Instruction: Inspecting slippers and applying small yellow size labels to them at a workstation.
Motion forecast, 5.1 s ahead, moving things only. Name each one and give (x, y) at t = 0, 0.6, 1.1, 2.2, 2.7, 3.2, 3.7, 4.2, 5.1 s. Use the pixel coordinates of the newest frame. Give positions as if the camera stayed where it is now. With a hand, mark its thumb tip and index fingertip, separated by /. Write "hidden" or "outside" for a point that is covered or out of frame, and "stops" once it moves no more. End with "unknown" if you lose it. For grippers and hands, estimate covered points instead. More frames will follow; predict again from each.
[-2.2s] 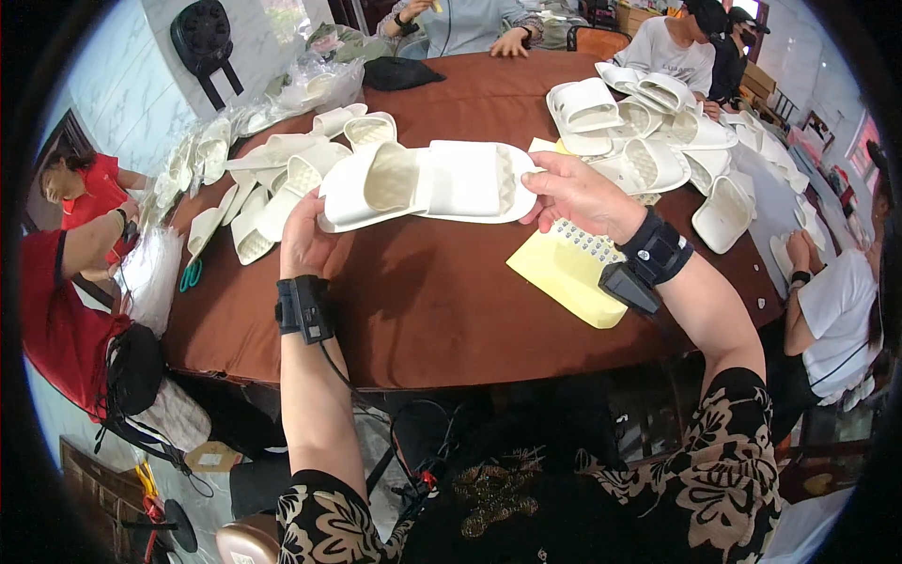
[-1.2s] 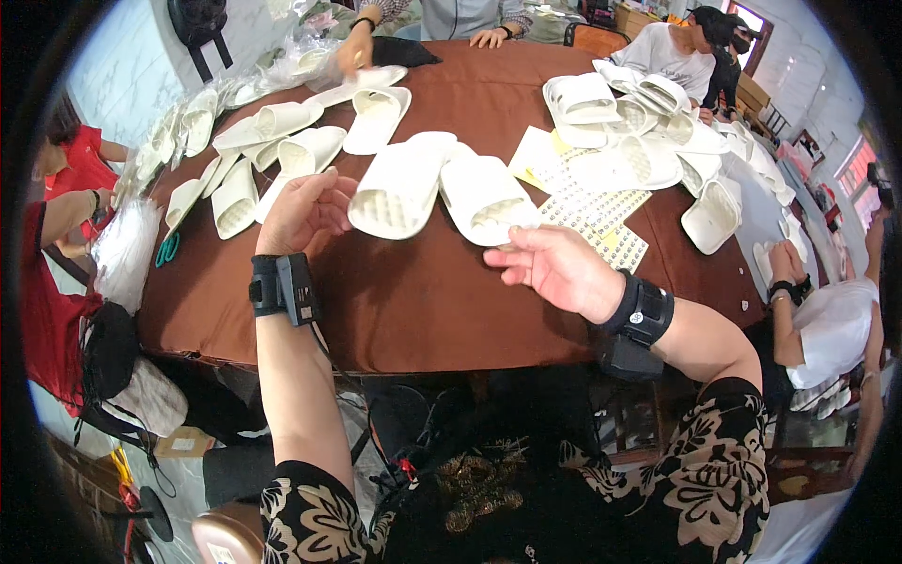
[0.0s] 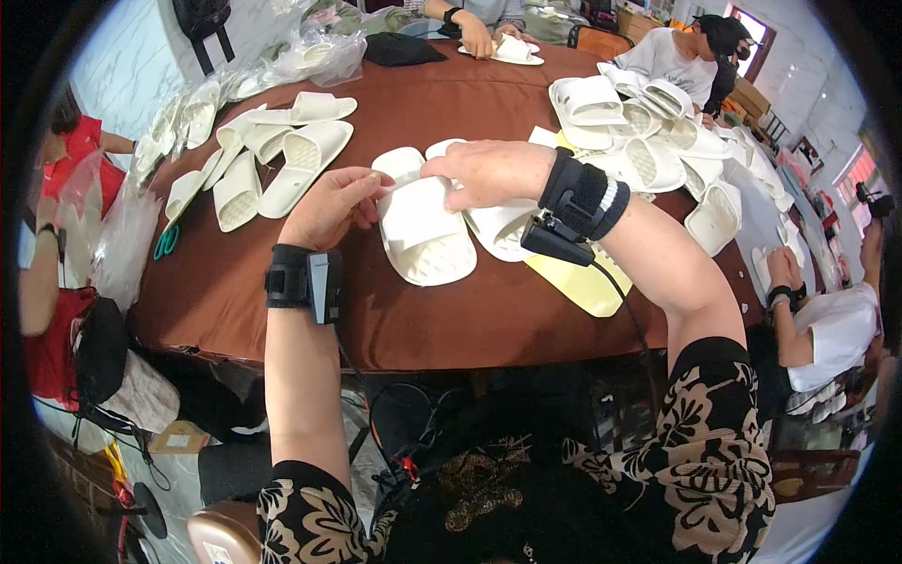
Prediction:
white slide slipper: (423, 217) (415, 93) (479, 105) (472, 228) stops
white slide slipper: (493, 219) (428, 175) (428, 181) (402, 272) stops
left hand: (376, 177)/(389, 188) (290, 156)/(301, 149) (347, 167)/(368, 159) (397, 180)/(414, 165) (405, 207)/(434, 193) (398, 211)/(431, 193) (397, 211)/(431, 193) (396, 211)/(432, 193) (510, 225)/(523, 221)
right hand: (455, 200)/(435, 182) (452, 108)/(447, 117) (486, 117)/(464, 124) (564, 190)/(549, 184) (559, 220)/(542, 209) (559, 217)/(537, 203) (560, 218)/(539, 204) (560, 218)/(538, 203) (554, 223)/(531, 208)

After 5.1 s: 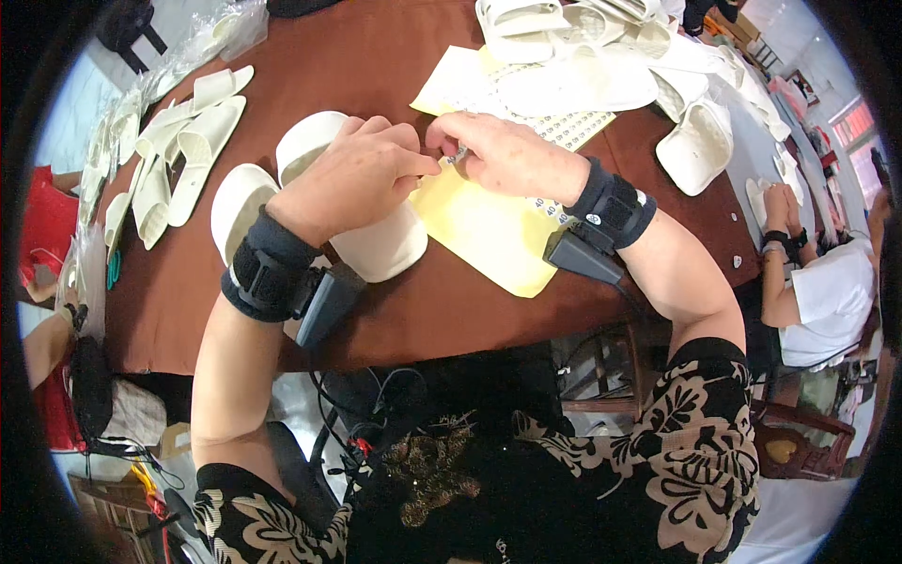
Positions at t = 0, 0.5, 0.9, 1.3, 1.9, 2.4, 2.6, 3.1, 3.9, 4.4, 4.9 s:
white slide slipper: (369, 230) (369, 230) (369, 230) (369, 230) (369, 230) (369, 230) (359, 194) (350, 161) (332, 154) (302, 186) (423, 25)
white slide slipper: (245, 209) (245, 209) (245, 209) (245, 209) (245, 209) (245, 209) (290, 259) (267, 245) (271, 224) (253, 225) (344, 37)
nested pair of white slippers: hidden hidden hidden hidden hidden hidden hidden (99, 258) (99, 258) (99, 258) (150, 197)
small size sticker: (454, 159) (459, 156) (457, 154) (380, 195) (380, 195) (381, 196) (381, 196) (367, 184) hidden hidden hidden
left hand: (407, 177)/(426, 168) (405, 180)/(427, 167) (274, 167)/(290, 137) (285, 177)/(283, 134) (295, 182)/(299, 139) (298, 181)/(299, 140) (291, 178)/(289, 140) (231, 221)/(223, 188) (252, 191)/(225, 183) (277, 206)/(257, 196) (147, 235)/(136, 224)
right hand: (472, 162)/(439, 148) (475, 154)/(443, 137) (468, 149)/(438, 132) (399, 169)/(369, 167) (395, 174)/(376, 173) (369, 140)/(360, 125) (342, 165)/(309, 122) (348, 121)/(339, 68) (361, 110)/(397, 69) (333, 178)/(331, 129) (468, 23)/outside

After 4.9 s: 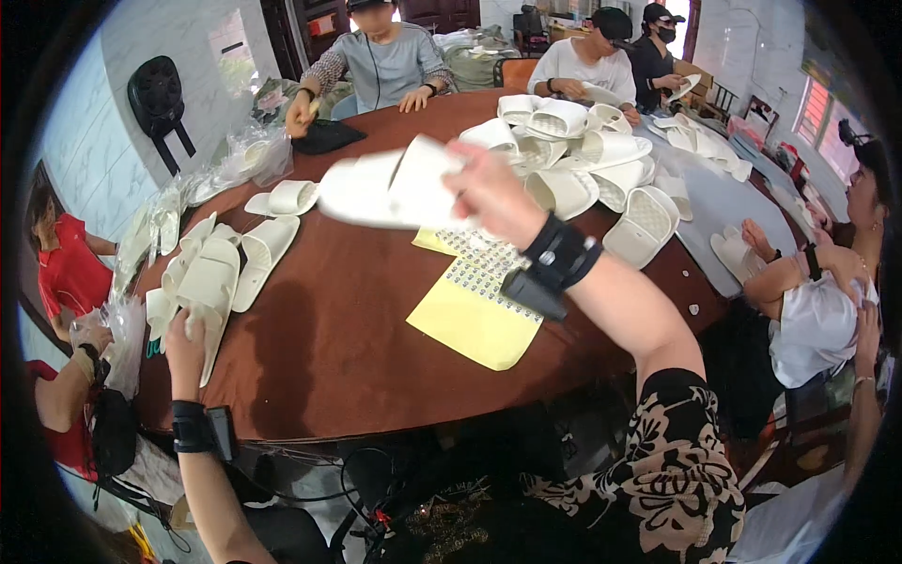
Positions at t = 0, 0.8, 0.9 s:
white slide slipper: (416, 183) (568, 123) (568, 123)
nested pair of white slippers: (207, 289) (224, 296) (222, 285)
left hand: (198, 321)/(187, 309) (220, 312)/(223, 307) (216, 306)/(220, 301)
right hand: (445, 177)/(449, 150) (550, 155)/(540, 145) (539, 163)/(529, 153)

